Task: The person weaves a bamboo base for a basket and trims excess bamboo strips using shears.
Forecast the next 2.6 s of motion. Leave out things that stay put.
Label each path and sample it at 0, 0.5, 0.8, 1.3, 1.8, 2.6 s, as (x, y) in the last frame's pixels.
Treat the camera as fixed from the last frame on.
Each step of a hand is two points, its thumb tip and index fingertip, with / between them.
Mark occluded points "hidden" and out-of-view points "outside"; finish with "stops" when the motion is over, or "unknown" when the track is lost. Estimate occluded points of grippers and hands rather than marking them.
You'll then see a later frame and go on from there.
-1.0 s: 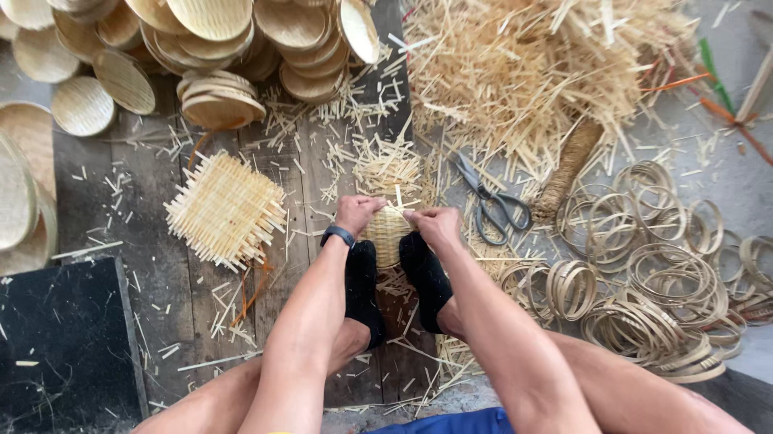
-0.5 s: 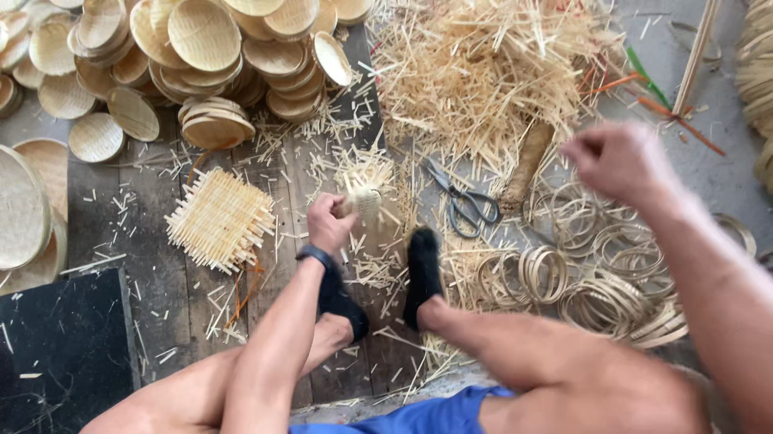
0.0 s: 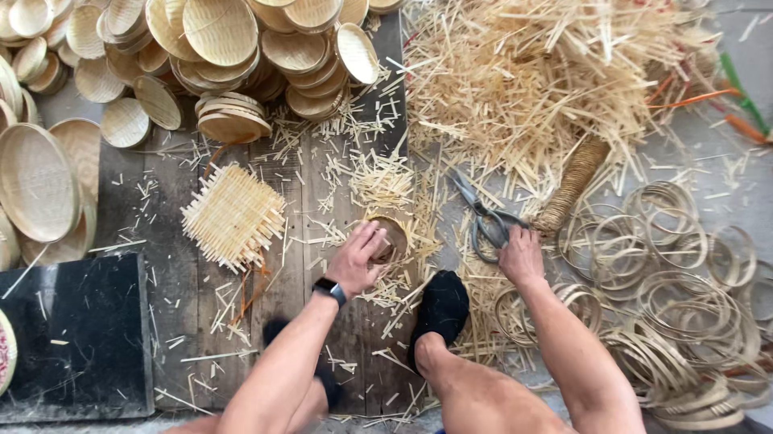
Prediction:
small round woven bamboo basket: (383, 240) (375, 231) (370, 230) (372, 231) (375, 235) (374, 241)
large metal shears: (484, 217) (476, 264) (434, 253) (436, 242) (437, 237) (427, 235)
left hand: (378, 266)/(381, 231) (384, 247)/(377, 221) (388, 241)/(361, 227) (385, 244)/(363, 225) (379, 248)/(366, 225) (365, 252)/(374, 229)
right hand: (499, 251)/(511, 231) (466, 285)/(489, 282) (433, 273)/(460, 258) (453, 255)/(467, 255) (460, 242)/(474, 237) (455, 240)/(466, 239)

